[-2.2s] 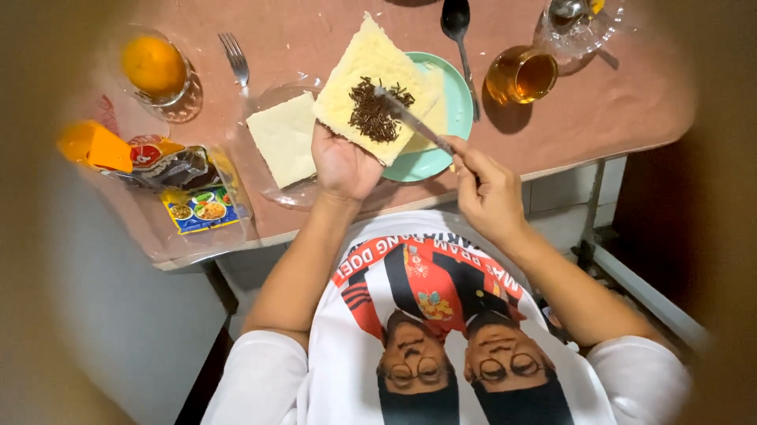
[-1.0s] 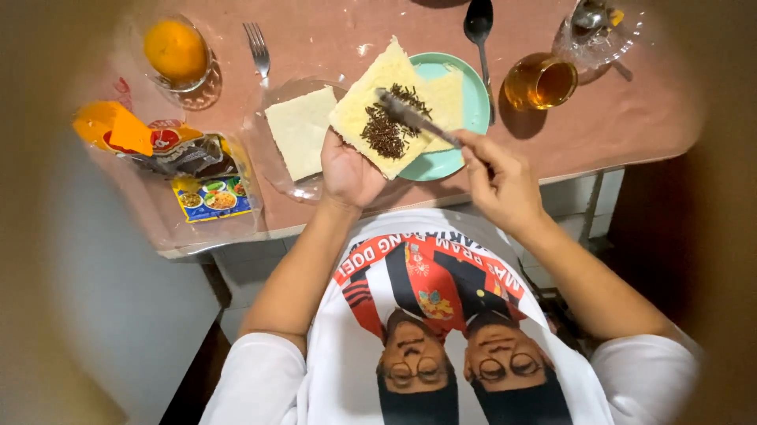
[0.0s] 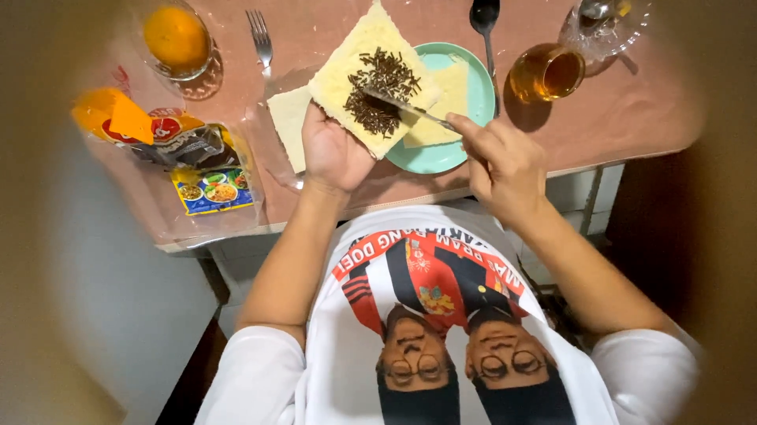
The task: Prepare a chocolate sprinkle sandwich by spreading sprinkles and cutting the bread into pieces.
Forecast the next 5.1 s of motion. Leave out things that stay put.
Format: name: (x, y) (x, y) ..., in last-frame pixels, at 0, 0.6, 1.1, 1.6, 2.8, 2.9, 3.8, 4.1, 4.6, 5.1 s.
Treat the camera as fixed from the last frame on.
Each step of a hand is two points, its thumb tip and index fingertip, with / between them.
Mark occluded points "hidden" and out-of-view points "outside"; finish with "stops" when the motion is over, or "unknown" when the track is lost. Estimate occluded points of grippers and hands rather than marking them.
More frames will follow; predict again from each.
buttered bread slice with chocolate sprinkles: (375, 81) (367, 78) (366, 74) (370, 71) (369, 77) (368, 79) (375, 87) (382, 105) (383, 99) (376, 93)
metal table knife: (420, 113) (422, 137) (418, 114) (395, 121) (435, 117) (447, 116) (451, 140) (466, 122) (451, 140) (462, 137)
left hand: (325, 84)/(366, 57) (319, 80)/(362, 52) (317, 82)/(356, 51) (320, 87)/(358, 54) (316, 87)/(354, 56) (319, 89)/(357, 58) (326, 89)/(366, 64) (334, 88)/(381, 71) (340, 76)/(386, 66) (332, 74)/(375, 63)
right hand: (476, 149)/(452, 118) (476, 160)/(448, 133) (469, 158)/(446, 119) (442, 163)/(423, 126) (470, 147)/(458, 135) (480, 147)/(470, 135) (493, 164)/(484, 163) (510, 155)/(498, 134) (506, 155)/(484, 139) (521, 159)/(497, 138)

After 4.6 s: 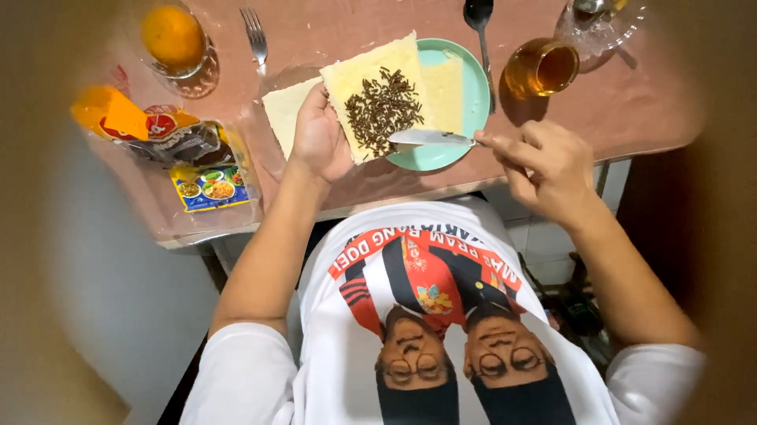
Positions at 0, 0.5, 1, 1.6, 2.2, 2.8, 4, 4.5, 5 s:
buttered bread slice with chocolate sprinkles: (377, 99) (370, 93) (387, 117) (405, 121) (418, 108) (420, 114) (427, 119) stops
metal table knife: (447, 139) (458, 136) (451, 130) (460, 106) (461, 99) (457, 101) (362, 100) (197, 92) (167, 108)
orange and brown Bella sprinkles bag: (155, 132) (155, 132) (155, 132) (155, 132) (155, 132) (155, 132) (155, 132) (151, 134) (162, 156)
left hand: (335, 77)/(381, 65) (327, 74)/(370, 63) (345, 89)/(386, 82) (374, 96)/(400, 86) (378, 84)/(404, 85) (390, 95)/(393, 89) (304, 155)/(284, 127) (120, 144)/(82, 133) (122, 151)/(129, 145)
right hand: (503, 153)/(480, 137) (518, 156)/(493, 136) (501, 147)/(491, 137) (503, 130)/(491, 123) (493, 129)/(496, 144) (492, 131)/(497, 148) (396, 129)/(387, 125) (185, 125)/(186, 99) (199, 137)/(191, 132)

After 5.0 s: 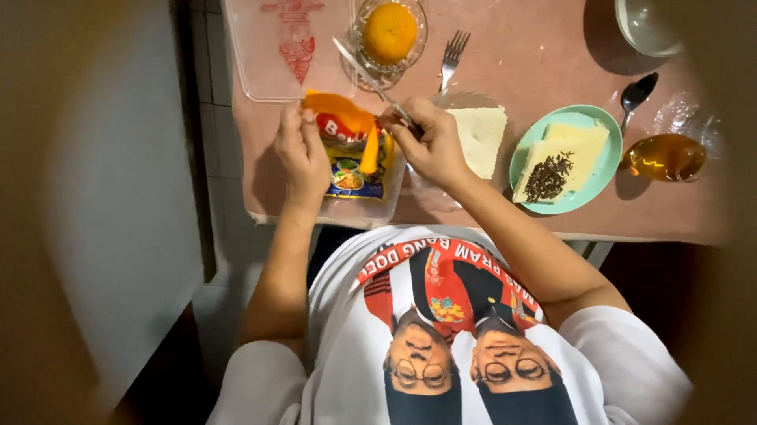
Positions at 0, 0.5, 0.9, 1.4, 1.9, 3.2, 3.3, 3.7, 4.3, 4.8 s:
metal table knife: (378, 90) (491, 136) (589, 200) (621, 202) (588, 192) (583, 187) (579, 188) (582, 184) (574, 183) (581, 177)
orange and brown Bella sprinkles bag: (343, 130) (406, 158) (529, 193) (540, 222) (503, 235) (521, 219) stops
left hand: (308, 111)/(310, 106) (358, 131)/(362, 112) (506, 170)/(514, 160) (530, 265)/(530, 210) (496, 244)/(497, 227) (523, 216)/(512, 218) stops
right hand: (392, 126)/(389, 119) (463, 188)/(465, 161) (554, 216)/(551, 210) (581, 231)/(573, 222) (555, 233)/(549, 215) (561, 219)/(562, 202) (563, 219)/(563, 201) (564, 217)/(565, 200) (559, 217)/(561, 199) (560, 214)/(565, 193)

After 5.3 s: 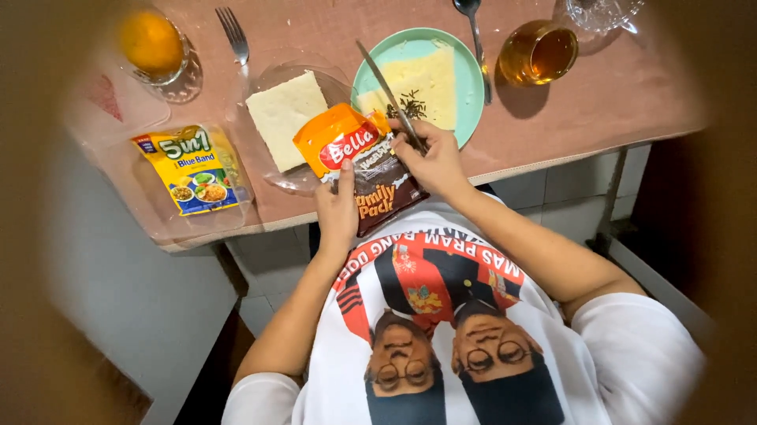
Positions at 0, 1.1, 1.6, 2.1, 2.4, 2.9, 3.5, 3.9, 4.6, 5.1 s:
metal table knife: (394, 102) (393, 102) (403, 106) (417, 100) (426, 99) (433, 104) (428, 104) (418, 105) (405, 115) (398, 132)
orange and brown Bella sprinkles bag: (361, 165) (362, 164) (367, 162) (378, 157) (386, 151) (392, 152) (385, 155) (378, 157) (370, 168) (359, 185)
left hand: (347, 162)/(361, 174) (349, 161)/(366, 180) (355, 160)/(371, 176) (367, 155)/(382, 167) (376, 147)/(391, 162) (382, 150)/(393, 162) (376, 154)/(388, 164) (366, 154)/(376, 163) (359, 166)/(372, 170) (347, 181)/(359, 182)
right hand: (396, 144)/(391, 126) (394, 143)/(391, 125) (399, 145)/(399, 126) (409, 141)/(411, 121) (418, 138)/(421, 118) (425, 144)/(428, 128) (422, 145)/(425, 129) (412, 146)/(413, 127) (405, 159)/(406, 141) (399, 176)/(398, 155)

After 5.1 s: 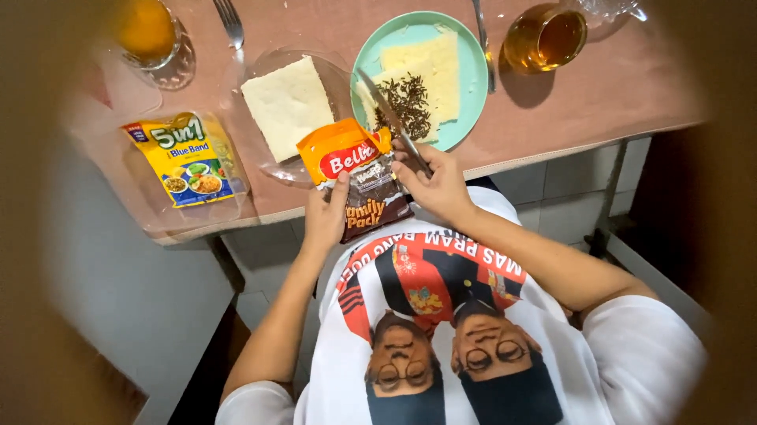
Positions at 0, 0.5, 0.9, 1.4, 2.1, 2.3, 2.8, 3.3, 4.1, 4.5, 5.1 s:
metal table knife: (396, 124) (399, 106) (399, 89) (402, 97) (421, 88) (416, 91) (423, 97) (428, 104) (210, 128) (130, 116) (117, 100)
orange and brown Bella sprinkles bag: (356, 178) (362, 170) (359, 157) (371, 157) (384, 151) (383, 152) (384, 162) (380, 171) (217, 185) (140, 162) (141, 139)
left hand: (344, 175)/(357, 175) (349, 167)/(361, 174) (347, 152)/(363, 163) (358, 152)/(370, 161) (371, 147)/(383, 156) (371, 148)/(383, 154) (373, 164)/(381, 164) (370, 180)/(379, 156) (203, 191)/(205, 174) (107, 173)/(111, 158) (117, 137)/(107, 125)
right hand: (397, 169)/(396, 148) (398, 154)/(398, 139) (400, 131)/(398, 116) (404, 135)/(405, 120) (421, 130)/(419, 116) (421, 131)/(419, 119) (426, 142)/(425, 125) (436, 154)/(434, 141) (248, 175)/(241, 158) (170, 157)/(187, 154) (150, 138)/(155, 131)

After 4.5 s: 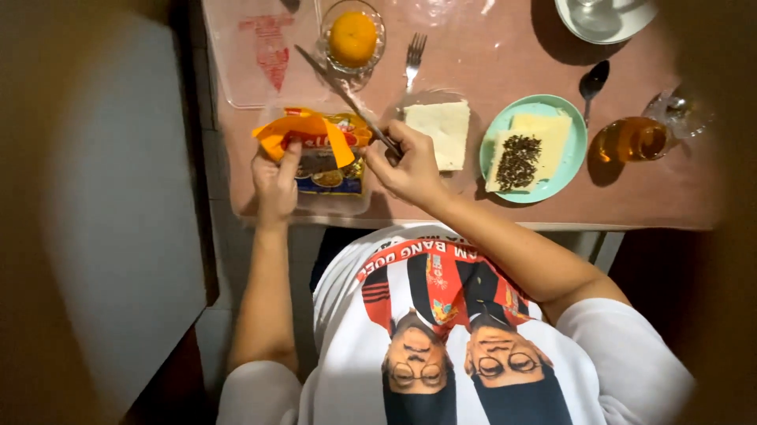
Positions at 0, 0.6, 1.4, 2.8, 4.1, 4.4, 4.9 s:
buttered bread slice with chocolate sprinkles: (516, 162) (516, 162) (516, 162) (532, 158) (517, 160) (529, 160) (550, 156)
metal table knife: (351, 104) (342, 87) (464, 116) (569, 148) (569, 150) (601, 153) (579, 167)
orange and brown Bella sprinkles bag: (317, 142) (312, 121) stops
left hand: (295, 143)/(298, 131) (294, 113)/(286, 100) (408, 164)/(403, 138) (523, 167)/(505, 147) (501, 150)/(516, 142) (507, 151)/(533, 145) (526, 139)/(559, 132)
right hand: (367, 147)/(381, 149) (353, 127)/(357, 122) (473, 158)/(465, 155) (567, 171)/(555, 171) (572, 173)/(563, 167) (605, 185)/(605, 175) (587, 207)/(601, 183)

